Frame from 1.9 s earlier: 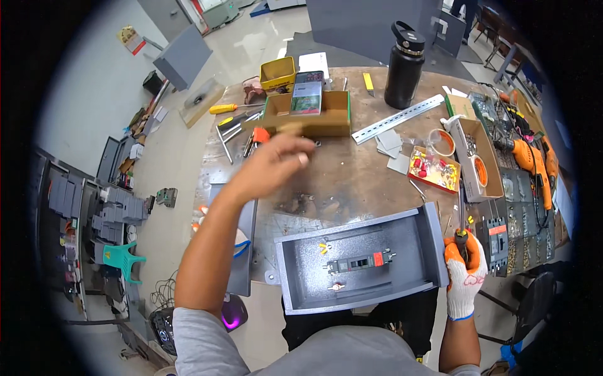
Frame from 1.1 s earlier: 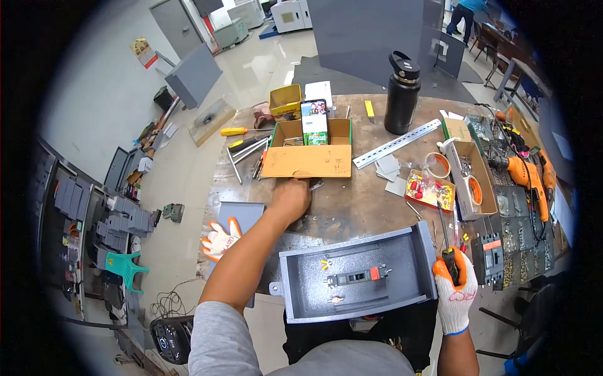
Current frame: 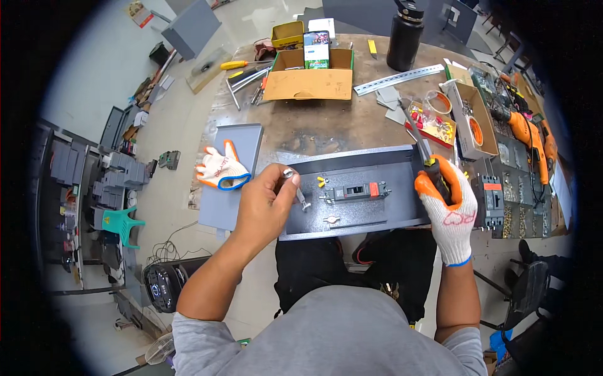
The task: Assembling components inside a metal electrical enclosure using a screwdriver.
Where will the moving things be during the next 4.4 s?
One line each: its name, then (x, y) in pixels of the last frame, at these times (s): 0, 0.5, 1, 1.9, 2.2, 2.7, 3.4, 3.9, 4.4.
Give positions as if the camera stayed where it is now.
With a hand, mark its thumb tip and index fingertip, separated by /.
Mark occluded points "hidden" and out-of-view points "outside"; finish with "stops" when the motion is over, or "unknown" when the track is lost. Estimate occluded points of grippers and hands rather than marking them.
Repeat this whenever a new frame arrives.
gray metal enclosure with circuit breaker: (356, 192) (368, 232) stops
black and yellow screwdriver: (427, 158) (395, 152) (410, 197) (438, 226) (422, 228) (418, 234) (408, 264) (411, 261) (382, 270)
small silver wrench: (298, 191) (286, 200) (298, 259) hidden hidden hidden hidden hidden hidden
left hand: (295, 179)/(295, 178) (283, 176)/(283, 171) (285, 255)/(292, 243) (318, 248)/(320, 251) (313, 247)/(316, 248) (317, 242)/(315, 243) (321, 241)/(324, 239) (322, 241)/(323, 236) (330, 239)/(333, 237)
right hand: (425, 185)/(436, 159) (395, 179)/(408, 152) (419, 231)/(418, 196) (448, 247)/(442, 230) (438, 247)/(430, 227) (434, 253)/(428, 230) (431, 276)/(420, 252) (432, 272)/(422, 250) (403, 284)/(394, 271)

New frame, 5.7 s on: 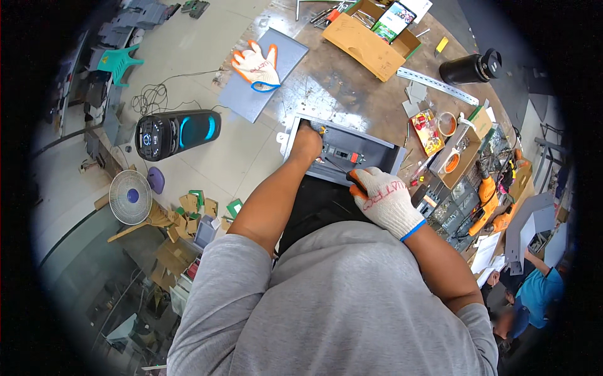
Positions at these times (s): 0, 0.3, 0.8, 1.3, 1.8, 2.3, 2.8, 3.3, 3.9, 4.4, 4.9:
left hand: (312, 132)/(307, 123) (309, 141)/(296, 126) (319, 132)/(322, 131) (312, 124)/(310, 126) (308, 125)/(306, 132) (298, 125)/(295, 130) (290, 131)/(285, 131) (296, 130)/(294, 127) (306, 132)/(302, 131) (305, 138)/(297, 132) (301, 137)/(293, 129)
right hand: (355, 189)/(356, 177) (351, 189)/(353, 178) (367, 190)/(368, 181) (367, 192)/(369, 180) (363, 193)/(365, 180) (359, 194)/(361, 181) (356, 191)/(359, 179) (354, 191)/(357, 180) stops

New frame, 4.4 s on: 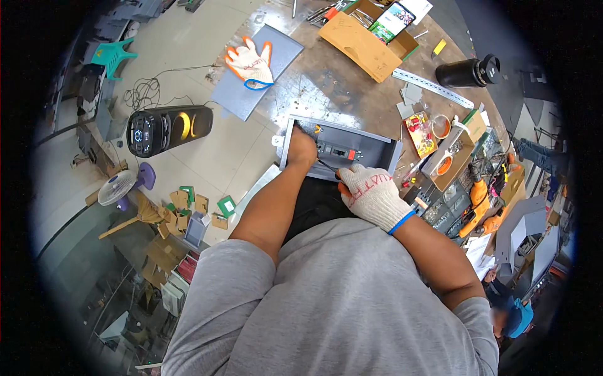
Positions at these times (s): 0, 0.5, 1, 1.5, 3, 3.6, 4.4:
black and yellow screwdriver: (336, 173) (332, 170) (328, 167) (334, 169) (345, 163) stops
left hand: (300, 134)/(293, 127) (296, 133)/(288, 125) (304, 134)/(293, 122) (319, 137)/(306, 124) (331, 132)/(318, 122) (322, 119)/(316, 116) (326, 126)/(322, 120)

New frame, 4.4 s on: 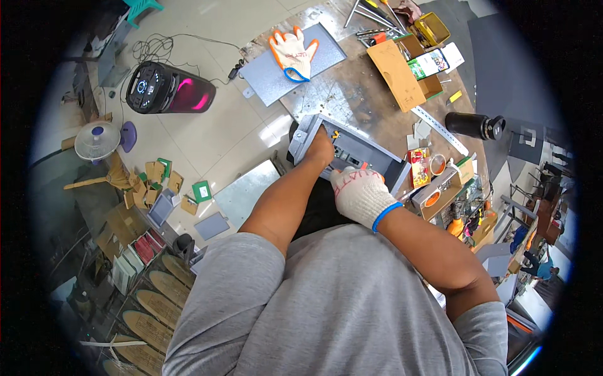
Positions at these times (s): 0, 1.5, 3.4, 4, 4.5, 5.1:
gray metal enclosure with circuit breaker: (353, 157) (353, 157) (346, 75) (376, 113) (417, 145) (495, 201)
black and yellow screwdriver: (332, 170) (344, 170) (384, 98) (433, 166) (487, 185) (487, 189)
small silver wrench: hidden hidden hidden (274, 64) (329, 106) (402, 131)
left hand: (318, 133)/(316, 127) (314, 138)/(308, 129) (277, 57)/(277, 49) (243, 54)/(238, 50) (273, 92)/(270, 96) (335, 119)/(331, 116)
right hand: (339, 191)/(342, 185) (342, 180)/(342, 174) (327, 86)/(332, 84) (330, 132)/(333, 129) (369, 156)/(374, 147) (391, 174)/(395, 166)

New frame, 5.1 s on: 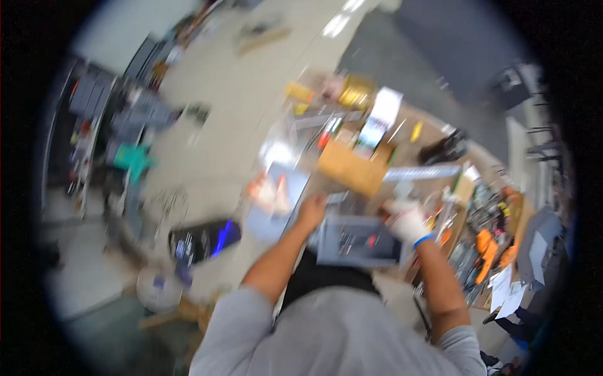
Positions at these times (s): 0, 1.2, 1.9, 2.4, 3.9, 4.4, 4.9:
black and yellow screwdriver: (383, 211) (368, 160) stops
small silver wrench: (334, 198) (331, 176) stops
white and orange work glove: (266, 178) (266, 178) (266, 178) hidden (273, 158) (342, 149) (345, 118)
left hand: (323, 200)/(320, 198) (309, 196)/(308, 197) (116, 326)/(98, 327) (348, 168)/(354, 149) (268, 168)/(267, 164) (354, 163)/(354, 155) (270, 171)/(254, 149)
right hand: (385, 218)/(386, 209) (365, 218)/(374, 219) (488, 351)/(498, 327) (420, 245)/(424, 238) (369, 248)/(370, 252) (370, 249)/(373, 254) (360, 248)/(364, 254)

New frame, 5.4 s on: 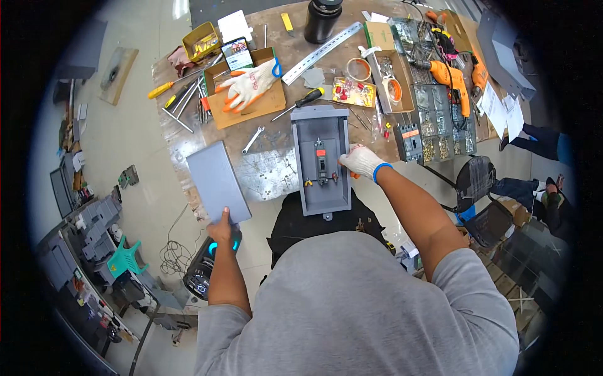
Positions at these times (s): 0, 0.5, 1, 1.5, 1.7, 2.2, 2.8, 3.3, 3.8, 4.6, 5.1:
gray metal enclosure with circuit breaker: (322, 162) (301, 150) (301, 150) (301, 150) (301, 150) (301, 150) (294, 157) (296, 155) (287, 154) (342, 151) (467, 175)
gray metal enclosure lid: (219, 183) (211, 190) (261, 179) (308, 177) (305, 161) (294, 119) (299, 161) (302, 159) (294, 159) (354, 153) (477, 191)
left hand: (227, 208)/(211, 218) (198, 213)/(206, 216) (221, 184)/(233, 187) (266, 192)/(269, 174) (259, 164)/(269, 153) (245, 105)/(262, 107) (279, 194)/(270, 177) (280, 184)/(273, 171) (264, 170)/(266, 165) (315, 167)/(301, 139) (394, 142)/(405, 111)
right hand: (338, 159)/(347, 161) (341, 160)/(346, 165) (315, 135)/(304, 133) (319, 146)/(310, 149) (314, 127)/(303, 135) (315, 91)/(309, 112) (319, 188)/(332, 179) (321, 182)/(327, 168) (304, 181)/(315, 170) (351, 169)/(338, 164) (423, 170)/(428, 155)

